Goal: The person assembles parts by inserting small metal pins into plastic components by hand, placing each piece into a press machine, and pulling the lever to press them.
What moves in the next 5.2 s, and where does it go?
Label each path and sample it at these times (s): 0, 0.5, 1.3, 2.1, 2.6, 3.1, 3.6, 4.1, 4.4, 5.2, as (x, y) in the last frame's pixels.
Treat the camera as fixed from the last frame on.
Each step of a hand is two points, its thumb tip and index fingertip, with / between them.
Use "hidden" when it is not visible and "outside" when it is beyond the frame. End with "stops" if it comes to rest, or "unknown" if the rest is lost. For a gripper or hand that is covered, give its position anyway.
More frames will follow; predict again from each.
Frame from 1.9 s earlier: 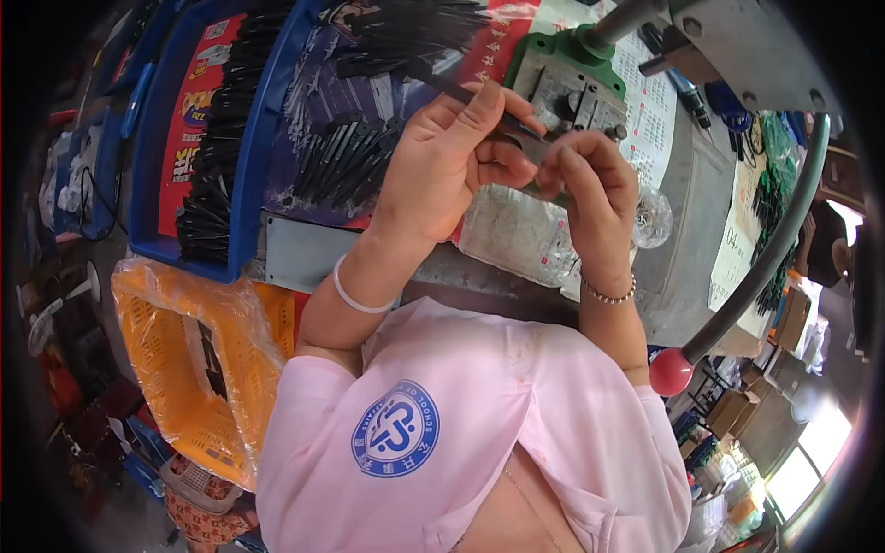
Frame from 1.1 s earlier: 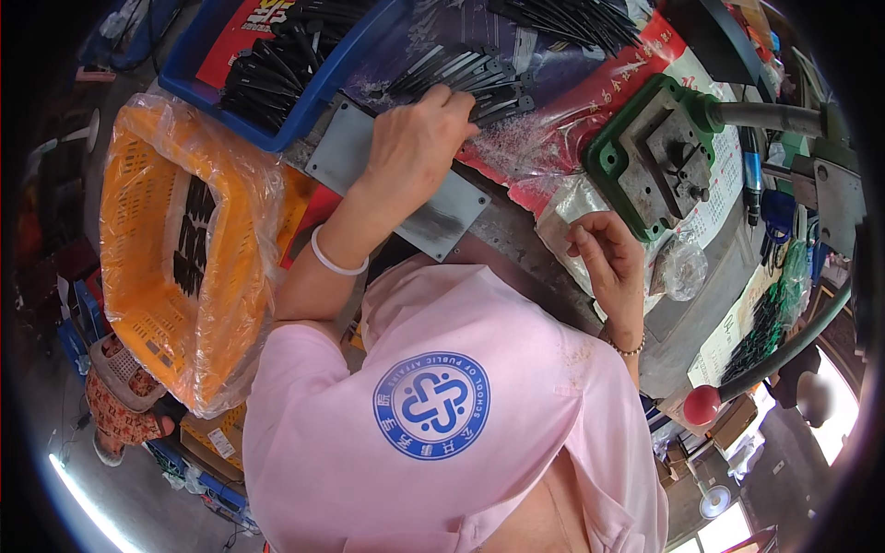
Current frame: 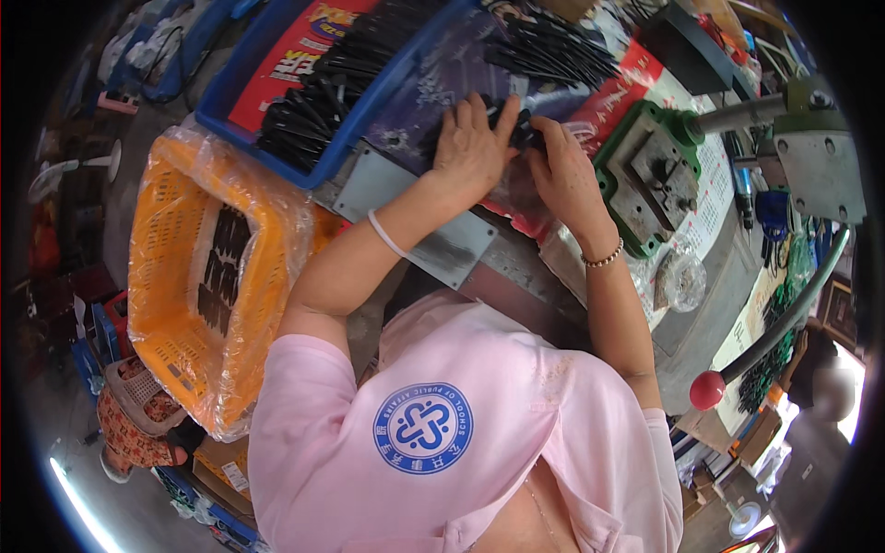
bunch of black plastic temple arms: (509, 127) (506, 135) (505, 122) (454, 83) (451, 114) (447, 111) (464, 21) (290, 68) (283, 73) (273, 109)
left hand: (509, 149)/(511, 95) (487, 136)/(509, 93) (474, 110)/(501, 83) (466, 98)/(450, 48) (470, 127)/(456, 69) (478, 131)/(443, 56) (504, 50)/outside (298, 70)/(316, 24) (284, 83)/(300, 54) (268, 118)/(295, 91)
right hand: (533, 152)/(536, 126) (526, 157)/(526, 130) (530, 153)/(532, 133) (541, 114)/(537, 97) (486, 119)/(472, 99) (481, 127)/(460, 81) (507, 141)/(507, 97) (486, 214)/(475, 183) (476, 221)/(466, 195) (283, 57)/(288, 54)

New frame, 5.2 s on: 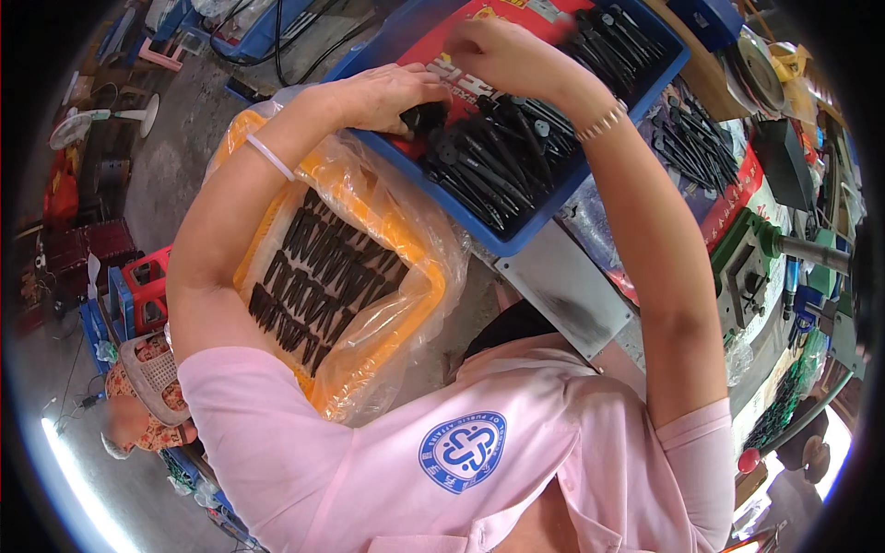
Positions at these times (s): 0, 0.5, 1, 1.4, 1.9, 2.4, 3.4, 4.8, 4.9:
bunch of black plastic temple arms: (423, 118) (410, 117) (406, 113) (405, 108) stops
black plastic temple arm: hidden hidden hidden hidden hidden hidden (746, 236) (695, 312) (701, 315)
left hand: (402, 122)/(446, 100) (400, 133)/(431, 97) (390, 89)/(410, 77) (394, 75)/(412, 65) (600, 49)/(616, 45) (675, 162)/(679, 154) (724, 260)/(732, 254) (696, 334)/(695, 331) (701, 337)/(698, 336)
right hand: (456, 60)/(455, 55) (434, 92)/(441, 91) (427, 88)/(426, 87) (524, 151)/(508, 144) (630, 379)/(626, 367) (645, 410)/(646, 397) (672, 390)/(667, 381) (728, 361)/(731, 361) (730, 361)/(733, 362)

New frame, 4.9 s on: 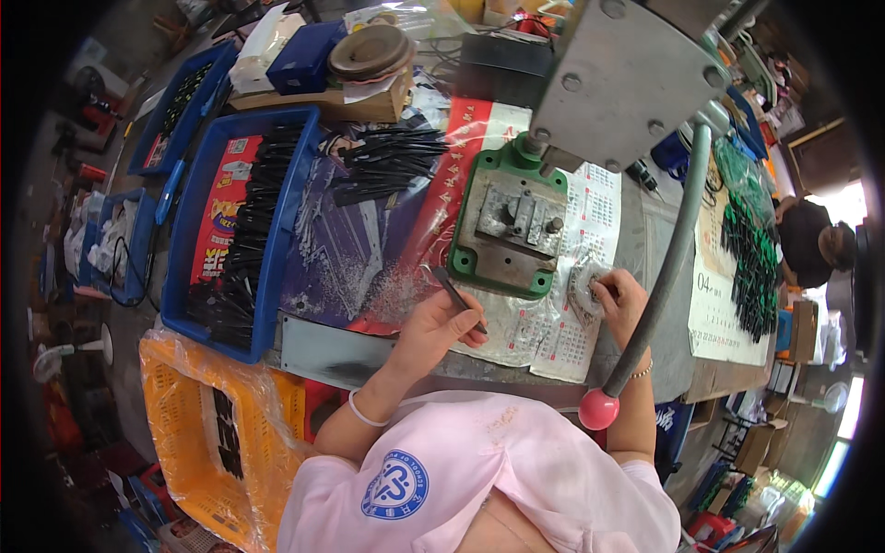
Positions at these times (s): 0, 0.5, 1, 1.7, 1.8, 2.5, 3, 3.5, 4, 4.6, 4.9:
black plastic temple arm: (456, 296) (464, 302) (464, 273) (488, 264) (486, 262) (479, 270) (485, 177) (495, 173) (496, 173) (519, 193) (531, 194)
left hand: (472, 314)/(478, 312) (463, 296)/(479, 298) (471, 283)/(487, 280) (479, 261)/(503, 263) (480, 262)/(502, 263) (488, 279)/(499, 276) (495, 182)/(501, 184) (509, 188)/(512, 189) (509, 188)/(513, 190) (515, 201)/(518, 195) (520, 209)/(524, 196)
right hand: (597, 288)/(603, 286) (606, 283)/(609, 287) (612, 286)/(612, 278) (525, 302)/(537, 293) (525, 301)/(537, 292) (524, 301)/(530, 291) (510, 333)/(511, 320) (498, 353)/(497, 340) (496, 355)/(494, 341) (530, 266)/(533, 251) (525, 202)/(530, 191)

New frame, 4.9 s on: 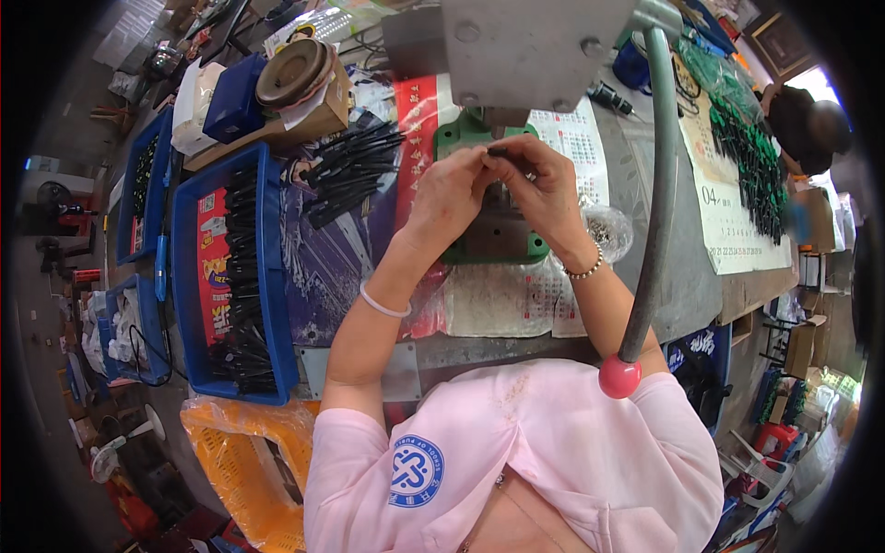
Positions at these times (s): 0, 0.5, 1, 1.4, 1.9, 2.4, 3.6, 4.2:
black plastic temple arm: (496, 155) (497, 149) (502, 146) (500, 149) (503, 150) (476, 157) (416, 261) (347, 263)
press lever with red knob: (662, 207) (662, 207) (662, 207) (682, 206) (646, 165) (664, 203) stops
left hand: (491, 173)/(491, 159) (499, 165)/(497, 154) (507, 161)/(503, 150) (506, 164)/(500, 152) (508, 166)/(498, 155) (494, 179)/(483, 189) (426, 257)/(447, 275) (368, 282)/(351, 281)
right hand: (491, 166)/(492, 153) (501, 154)/(509, 152) (669, 242)/(603, 228) (674, 368)/(653, 284) (594, 267)/(592, 267) (637, 281)/(590, 292) (490, 291)/(491, 299) (479, 320)/(478, 317)

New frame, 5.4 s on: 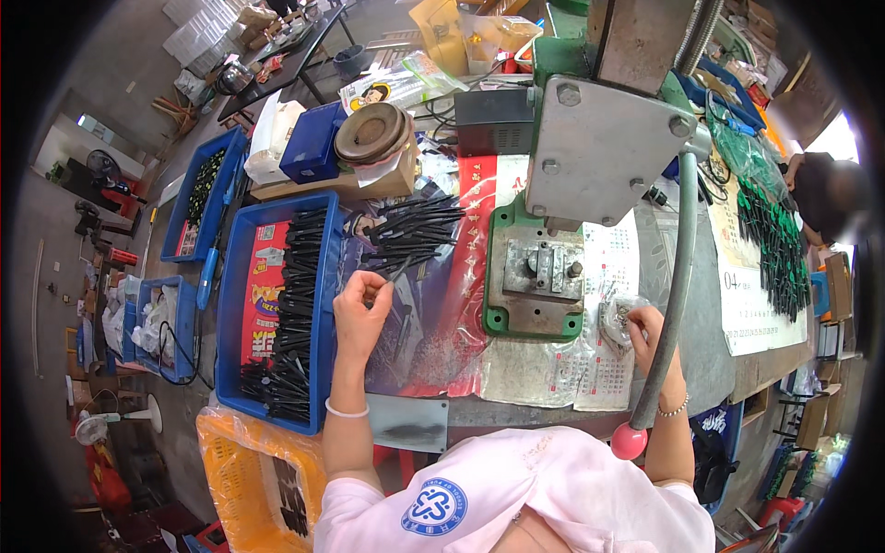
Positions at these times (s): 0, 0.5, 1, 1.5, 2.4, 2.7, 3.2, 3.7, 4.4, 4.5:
black plastic temple arm: (390, 278) (465, 325) (505, 347) (498, 349) (514, 337) (511, 340) (490, 236) (518, 227) stops
small metal pin: hidden hidden hidden (626, 307) (545, 338) (539, 341) hidden hidden hidden hidden
left hand: (389, 286)/(382, 289) (484, 333)/(478, 327) (511, 357)/(510, 347) (515, 361)/(520, 357) (512, 333)/(530, 330) (507, 335)/(525, 331) (508, 242)/(515, 242) (531, 241)/(531, 244) stops
right hand: (634, 325)/(635, 318) (621, 317)/(621, 312) (624, 313)/(629, 311) (635, 303)/(633, 306) (548, 340)/(550, 337) (542, 345)/(548, 337) (555, 360)/(556, 351) (540, 385)/(538, 376) stops

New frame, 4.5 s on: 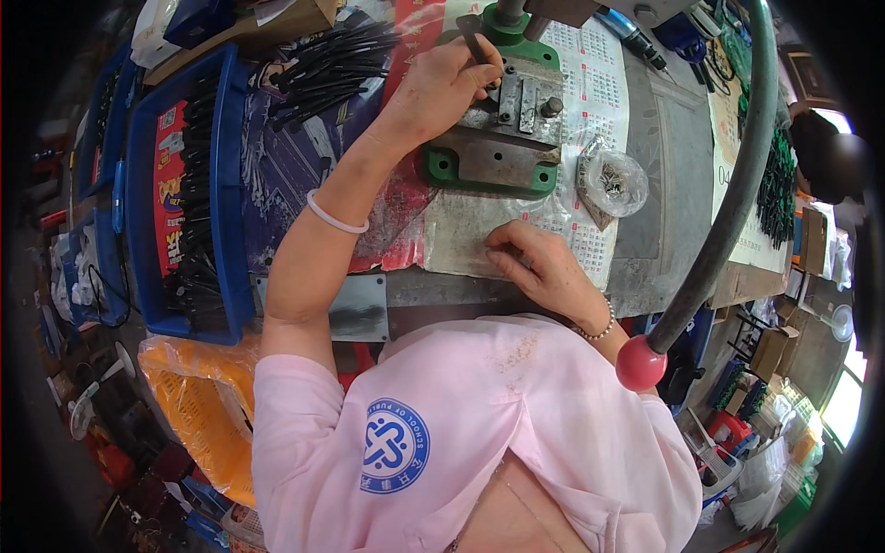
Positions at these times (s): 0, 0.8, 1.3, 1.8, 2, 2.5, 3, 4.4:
black plastic temple arm: (477, 50) (515, 70) (517, 52) (520, 61) (509, 61) (519, 65) (487, 77) (422, 178)
press lever with red knob: (738, 191) (738, 191) (738, 191) (738, 191) (748, 187) (695, 135) (755, 181) (755, 181)
left hand: (496, 68)/(496, 73) (498, 84)/(506, 72) (503, 81)/(506, 68) (516, 80)/(508, 77) (511, 79)/(502, 77) (520, 81)/(512, 76) (497, 106)/(485, 103) (437, 182)/(457, 209)
right hand: (496, 258)/(495, 247) (520, 93)/(520, 76) (505, 55)/(511, 54) (709, 246)/(601, 192) (715, 411)/(653, 343) (614, 238)/(603, 244) (619, 249)/(572, 234) (490, 232)/(487, 240)

